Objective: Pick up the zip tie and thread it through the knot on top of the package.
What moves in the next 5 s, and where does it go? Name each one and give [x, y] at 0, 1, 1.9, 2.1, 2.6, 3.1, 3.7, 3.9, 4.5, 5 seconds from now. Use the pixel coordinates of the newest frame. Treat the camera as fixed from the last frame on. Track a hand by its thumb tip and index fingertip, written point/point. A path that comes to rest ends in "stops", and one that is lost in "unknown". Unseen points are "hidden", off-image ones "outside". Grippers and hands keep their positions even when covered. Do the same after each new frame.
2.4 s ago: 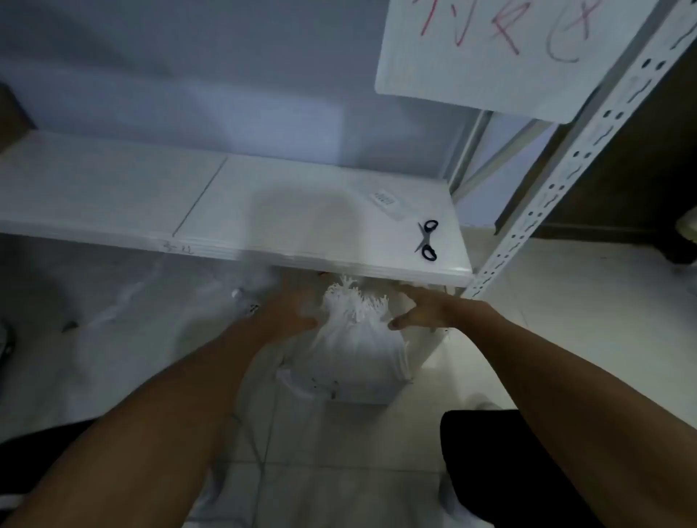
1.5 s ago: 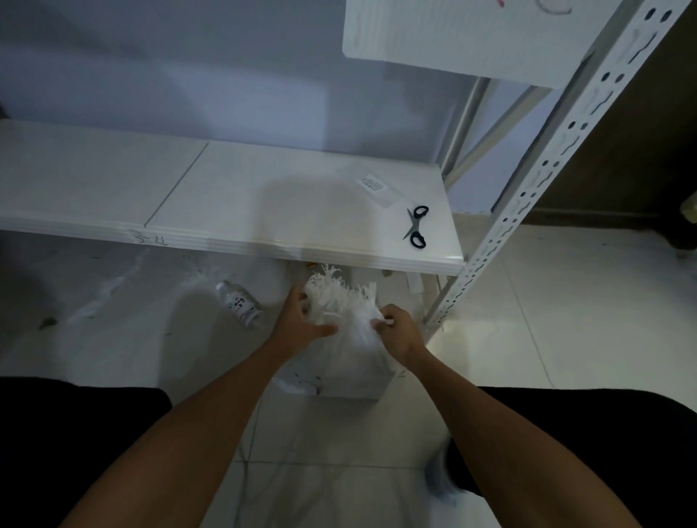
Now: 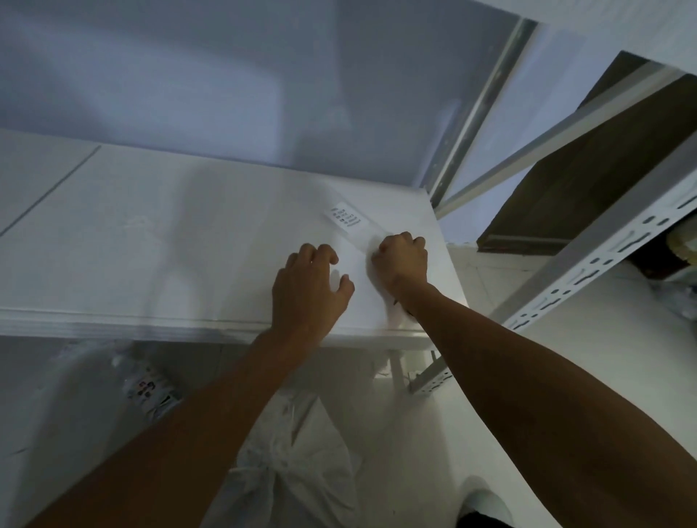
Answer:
white woven sack: [289, 468] [289, 468] [289, 468] [289, 468] [289, 468] [289, 468] [289, 468] [289, 468] [271, 476] [276, 481]
white zip tie: hidden hidden [348, 351] [337, 416] [299, 459] [266, 412] [275, 374] [273, 369] [295, 415] [299, 409]
left hand: [350, 275]/[333, 261] [362, 262]/[362, 242] [325, 348]/[328, 344] [319, 414]/[318, 400] [260, 473]/[258, 464] [242, 425]/[241, 421] [251, 378]/[253, 370] [237, 376]/[241, 372] [259, 477]/[263, 418] [265, 445]/[266, 426]
right hand: [383, 249]/[385, 253] [380, 238]/[380, 241] [384, 360]/[368, 346] [362, 430]/[351, 414] [342, 468]/[330, 457] [293, 415]/[291, 417] [307, 377]/[300, 373] [313, 376]/[301, 364] [310, 425]/[294, 438] [305, 446]/[297, 463]

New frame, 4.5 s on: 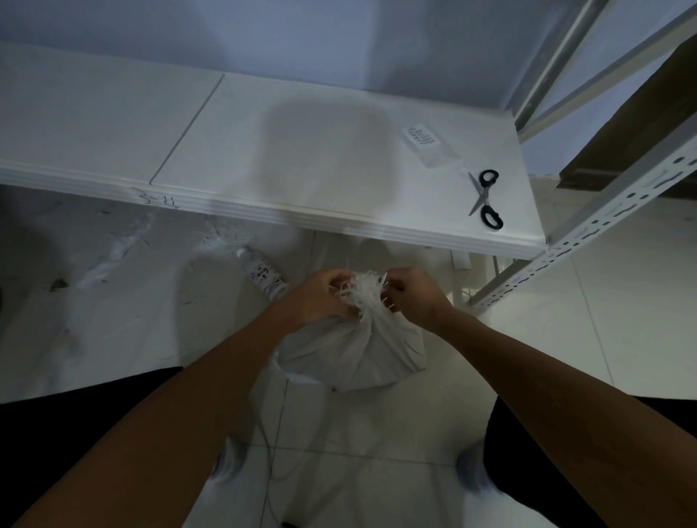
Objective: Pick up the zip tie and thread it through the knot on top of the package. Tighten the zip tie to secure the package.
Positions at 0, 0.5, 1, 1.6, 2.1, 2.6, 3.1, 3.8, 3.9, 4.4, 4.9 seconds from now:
left hand: [359, 315]/[360, 282] [362, 297]/[362, 287] [344, 294]/[338, 267] [355, 323]/[347, 310] [370, 325]/[357, 313] [332, 309]/[345, 306] [348, 301]/[343, 287] [360, 298]/[352, 279] [367, 302]/[362, 287] [370, 311]/[361, 296] [368, 319]/[364, 306]
right hand: [394, 291]/[382, 298] [389, 305]/[383, 314] [421, 285]/[404, 281] [371, 322]/[375, 314] [391, 317]/[392, 324] [383, 323]/[372, 322] [384, 305]/[378, 304] [386, 303]/[383, 309] [386, 306]/[384, 313] [384, 317]/[380, 323] [386, 315]/[378, 320]

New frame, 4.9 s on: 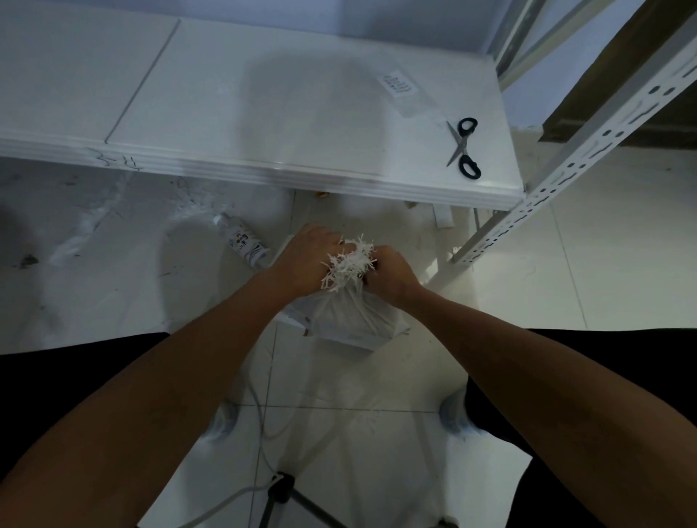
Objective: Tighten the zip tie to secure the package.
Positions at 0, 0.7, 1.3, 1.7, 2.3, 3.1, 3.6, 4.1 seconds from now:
white woven sack: [345, 308] [339, 294] [334, 298] [333, 304] [333, 304] [341, 302] stops
left hand: [345, 274]/[342, 263] [341, 252]/[318, 262] [334, 253]/[324, 263] [332, 279]/[325, 269] [347, 288]/[332, 272] [341, 280]/[332, 275] [345, 284]/[339, 277] [345, 278]/[339, 271]
right hand: [364, 270]/[356, 275] [370, 261]/[370, 271] [354, 270]/[362, 278] [354, 266]/[355, 276] [344, 276]/[353, 274] [348, 278]/[350, 275] stops

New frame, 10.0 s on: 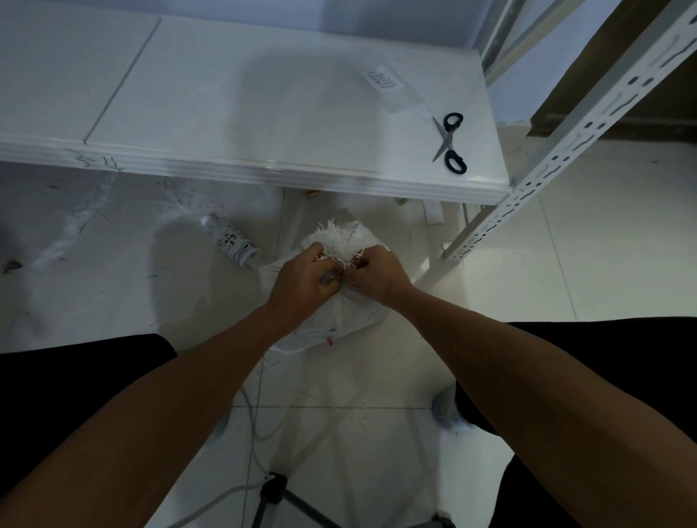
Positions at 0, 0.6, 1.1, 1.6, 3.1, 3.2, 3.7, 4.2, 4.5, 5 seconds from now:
white woven sack: [335, 306] [332, 303] [332, 303] [335, 301] [328, 308] [329, 307] [330, 304] [323, 298] stops
left hand: [338, 279]/[337, 273] [334, 272]/[332, 268] [330, 275]/[329, 273] [329, 276]/[322, 272] [339, 279]/[336, 273] [339, 278]/[335, 273] [344, 263]/[332, 235] [335, 249]/[328, 251] [334, 253]/[336, 248] [338, 238]/[339, 208]
right hand: [343, 273]/[356, 281] [343, 270]/[346, 275] [348, 277]/[351, 281] [365, 274]/[366, 277] [364, 266]/[361, 273] [366, 266]/[363, 273] [347, 273]/[348, 275] [338, 261]/[337, 255] [329, 263]/[342, 250] [334, 267]/[341, 260]

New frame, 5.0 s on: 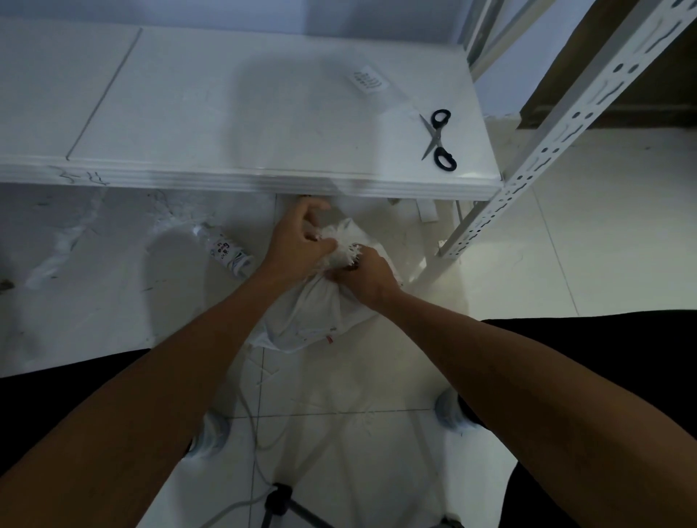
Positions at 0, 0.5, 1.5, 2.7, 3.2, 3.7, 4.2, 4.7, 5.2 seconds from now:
white woven sack: [316, 300] [315, 302] [313, 303] [311, 310] [319, 308] [320, 311] [317, 311] [317, 316] [327, 321]
left hand: [330, 242]/[329, 212] [340, 265]/[331, 258] [324, 269]/[323, 243] [316, 255]/[315, 258] [330, 260]/[331, 266] [327, 269]/[329, 271] [337, 282]/[333, 271] [335, 287]/[338, 278] [341, 303]/[343, 289]
right hand: [328, 272]/[335, 264] [330, 267]/[332, 263] [324, 267]/[325, 268] [319, 266]/[325, 263] [333, 270]/[339, 277] [333, 275]/[338, 285] [339, 280]/[345, 290] [350, 281]/[352, 294] [368, 288]/[366, 297]

